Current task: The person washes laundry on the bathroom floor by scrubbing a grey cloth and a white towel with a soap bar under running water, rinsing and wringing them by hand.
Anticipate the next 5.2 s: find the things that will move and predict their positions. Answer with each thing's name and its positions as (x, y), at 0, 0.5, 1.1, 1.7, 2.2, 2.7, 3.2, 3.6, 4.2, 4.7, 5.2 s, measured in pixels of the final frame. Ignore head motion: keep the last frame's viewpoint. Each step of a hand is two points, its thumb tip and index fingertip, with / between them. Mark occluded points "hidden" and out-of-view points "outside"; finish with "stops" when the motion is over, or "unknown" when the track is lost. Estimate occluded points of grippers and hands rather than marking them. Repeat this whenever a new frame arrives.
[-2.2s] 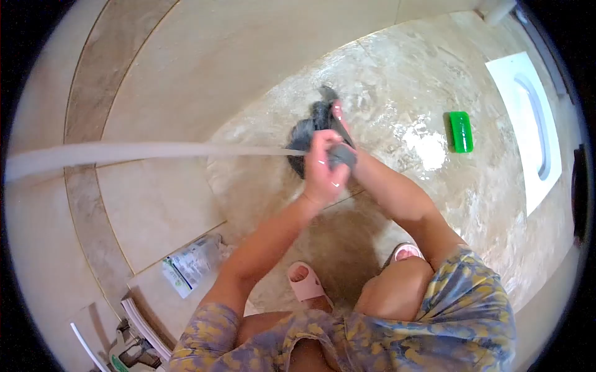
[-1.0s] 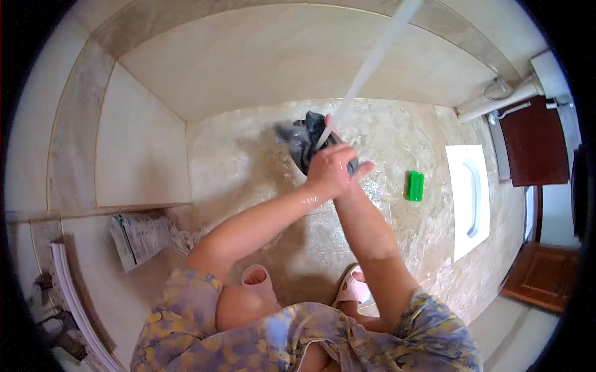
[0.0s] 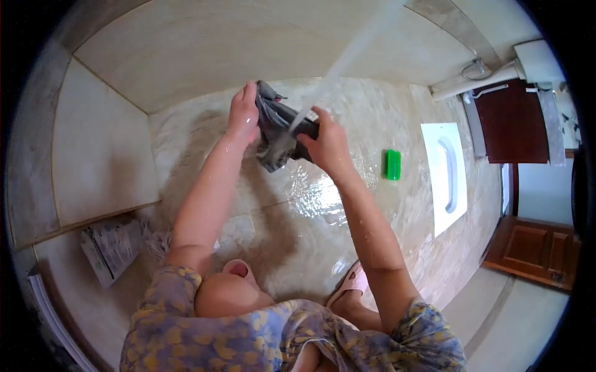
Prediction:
dark grey cloth: (281, 128) (301, 137) (277, 142) (284, 131) (353, 131) (316, 149) (271, 129) (248, 115) (240, 124) (252, 102) (264, 153)
left hand: (250, 81)/(264, 88) (285, 148)/(282, 124) (283, 88)/(271, 94) (329, 170)/(315, 132) (263, 106)/(288, 109) (311, 115)/(301, 112) (219, 87)/(214, 103) (256, 92)/(264, 96) (182, 94)/(186, 102) (159, 108)/(165, 102) (238, 193)/(233, 158)
right hand: (301, 137)/(309, 117) (337, 116)/(331, 117) (304, 108)/(284, 112) (321, 97)/(288, 93) (403, 76)/(360, 57) (326, 111)/(307, 109) (316, 119)/(299, 122) (292, 122)/(273, 131) (313, 117)/(307, 113) (345, 110)/(355, 96) (312, 164)/(319, 146)

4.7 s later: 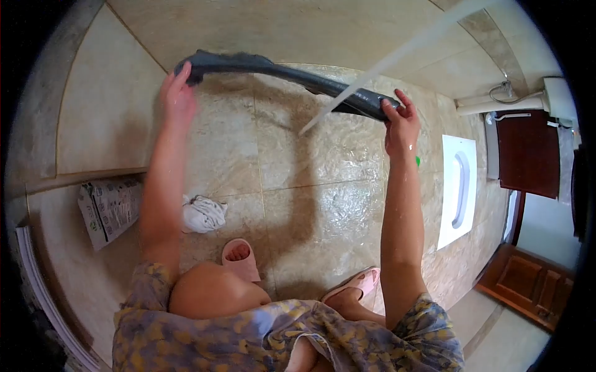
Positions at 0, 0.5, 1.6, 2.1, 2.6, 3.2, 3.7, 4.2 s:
dark grey cloth: (289, 76) (287, 133) (313, 105) (319, 115) (305, 119) (318, 125) (316, 118) (326, 169)
left hand: (188, 66)/(195, 63) (254, 170)/(256, 132) (308, 96)/(316, 73) (281, 121)/(292, 109) (317, 113)/(326, 115) (301, 107)/(332, 121) (316, 109)/(319, 114) (304, 134)/(333, 161)
right hand: (380, 103)/(390, 92) (334, 153)/(344, 136) (319, 126)/(298, 107) (351, 97)/(324, 87) (312, 101)/(325, 106) (335, 110)/(323, 100) (314, 93)/(322, 86) (332, 141)/(325, 116)

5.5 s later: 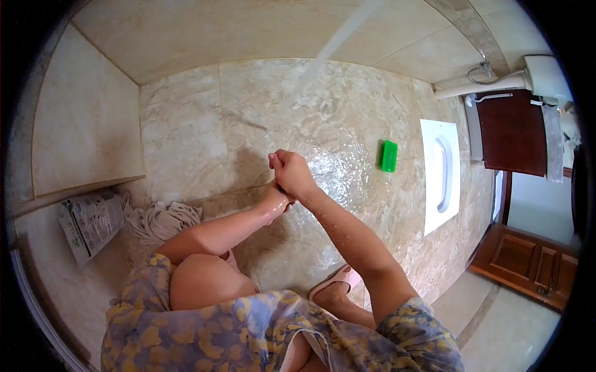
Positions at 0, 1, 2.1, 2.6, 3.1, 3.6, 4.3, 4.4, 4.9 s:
dark grey cloth: (284, 189) hidden hidden hidden hidden hidden hidden hidden (403, 303)
white towel: (163, 221) (226, 191) (307, 158) (284, 148) (266, 161) (230, 137) (309, 113) (312, 114) (303, 120)
green soap bar: (388, 156) (388, 156) (388, 156) (388, 156) (388, 156) (388, 156) (389, 152) (387, 158) (209, 119)
left hand: (299, 195)/(296, 196) (249, 172)/(250, 146) (261, 144)/(267, 140) (242, 161)/(241, 131) (235, 158)/(238, 152) (128, 64)/(132, 54) (236, 160)/(242, 141) (230, 151)/(235, 130) (204, 145)/(201, 125)
right hand: (272, 155)/(275, 164) (296, 181)/(301, 166) (391, 149)/(386, 131) (284, 178)/(300, 134) (264, 171)/(270, 161) (319, 149)/(332, 135) (374, 155)/(390, 143) (375, 163)/(388, 152) (221, 137)/(217, 125)

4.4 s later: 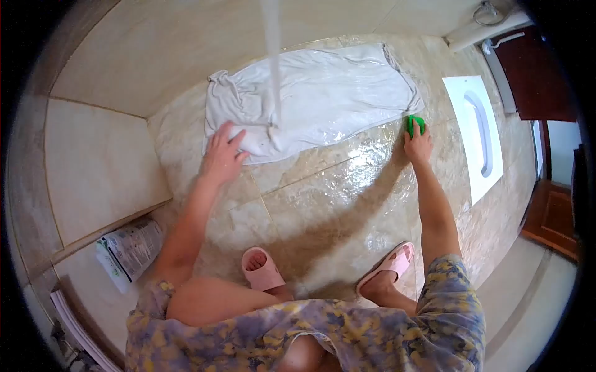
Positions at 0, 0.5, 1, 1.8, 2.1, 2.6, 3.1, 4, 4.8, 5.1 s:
white towel: (312, 100) (310, 109) (301, 130) (314, 132) (311, 131) (311, 139) (302, 146) (316, 143) (302, 157) (311, 148)
green soap bar: (415, 127) (221, 129) (365, 95) (233, 144) (291, 223) (398, 141) (372, 142) (240, 176) (389, 93) (283, 129)
left hand: (245, 158)/(244, 137) (220, 158)/(212, 139) (223, 146)/(218, 126) (220, 129)/(223, 110) (228, 136)/(222, 115) (246, 194)/(229, 166) (247, 211)/(219, 176) (255, 198)/(229, 164) (245, 185)/(231, 155) (243, 183)/(229, 152)
right hand: (404, 135)/(416, 120) (232, 147)/(224, 136) (353, 109)/(353, 100) (244, 168)/(230, 165) (296, 229)/(283, 219) (384, 147)/(385, 134) (364, 156)/(358, 141) (256, 181)/(244, 170) (383, 104)/(383, 93) (293, 128)/(284, 118)

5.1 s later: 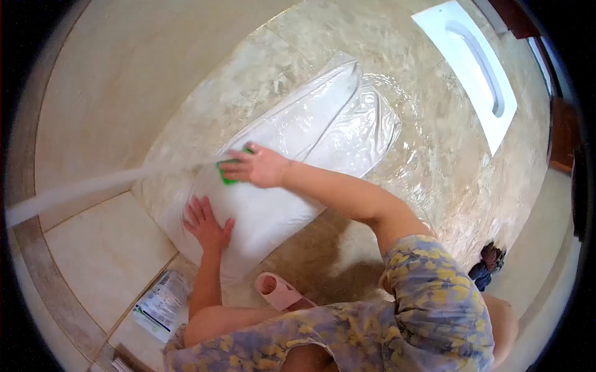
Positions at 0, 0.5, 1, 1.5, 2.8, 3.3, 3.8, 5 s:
white towel: (284, 158) (281, 160) (277, 171) (274, 181) (270, 185) (272, 175) (270, 184) (252, 133)
green soap bar: (232, 168) (230, 174) (255, 170) (286, 176) (252, 203) (250, 220) (301, 83) (358, 84)
left hand: (230, 219)/(203, 199) (226, 224)/(200, 205) (224, 228)/(195, 212) (233, 224)/(213, 206) (229, 232)/(214, 215) (231, 226)/(214, 209) (171, 211)/(159, 204) (245, 232)/(232, 218)
right hand: (246, 157)/(232, 151) (242, 178)/(227, 175) (265, 182)/(254, 167) (299, 192)/(286, 178) (270, 207)/(251, 207) (269, 213)/(251, 210) (304, 94)/(304, 64) (368, 94)/(359, 68)

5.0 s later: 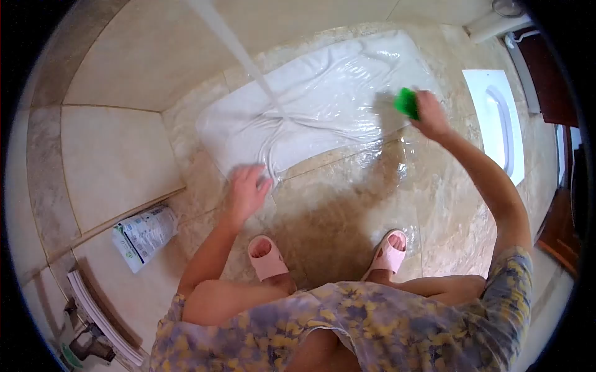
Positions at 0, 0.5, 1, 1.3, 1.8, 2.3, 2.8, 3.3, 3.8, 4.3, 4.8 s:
white towel: (312, 104) (308, 133) (317, 138) (320, 137) (317, 137) (314, 141) (314, 143) (305, 151) (298, 155) (306, 149) (319, 146)
green soap bar: (407, 103) (333, 108) (239, 144) (268, 192) (258, 205) (268, 212) (286, 210) (375, 90) (378, 76) (382, 93) (375, 148)
left hand: (268, 186)/(262, 169) (255, 199)/(228, 166) (221, 139)/(222, 120) (220, 134)/(228, 120) (218, 131)/(227, 117) (221, 137)/(226, 118) (227, 137)/(217, 118) (232, 183)/(211, 160) (232, 211)/(215, 184) (249, 179)/(233, 148) (269, 193)/(258, 158)
right hand: (411, 114)/(413, 92) (343, 122)/(329, 110) (246, 156)/(236, 149) (279, 205)/(261, 194) (269, 211)/(255, 207) (278, 218)/(263, 213) (296, 224)/(283, 212) (371, 99)/(372, 86) (374, 86)/(374, 73) (382, 107)/(378, 92) (376, 164)/(370, 148)

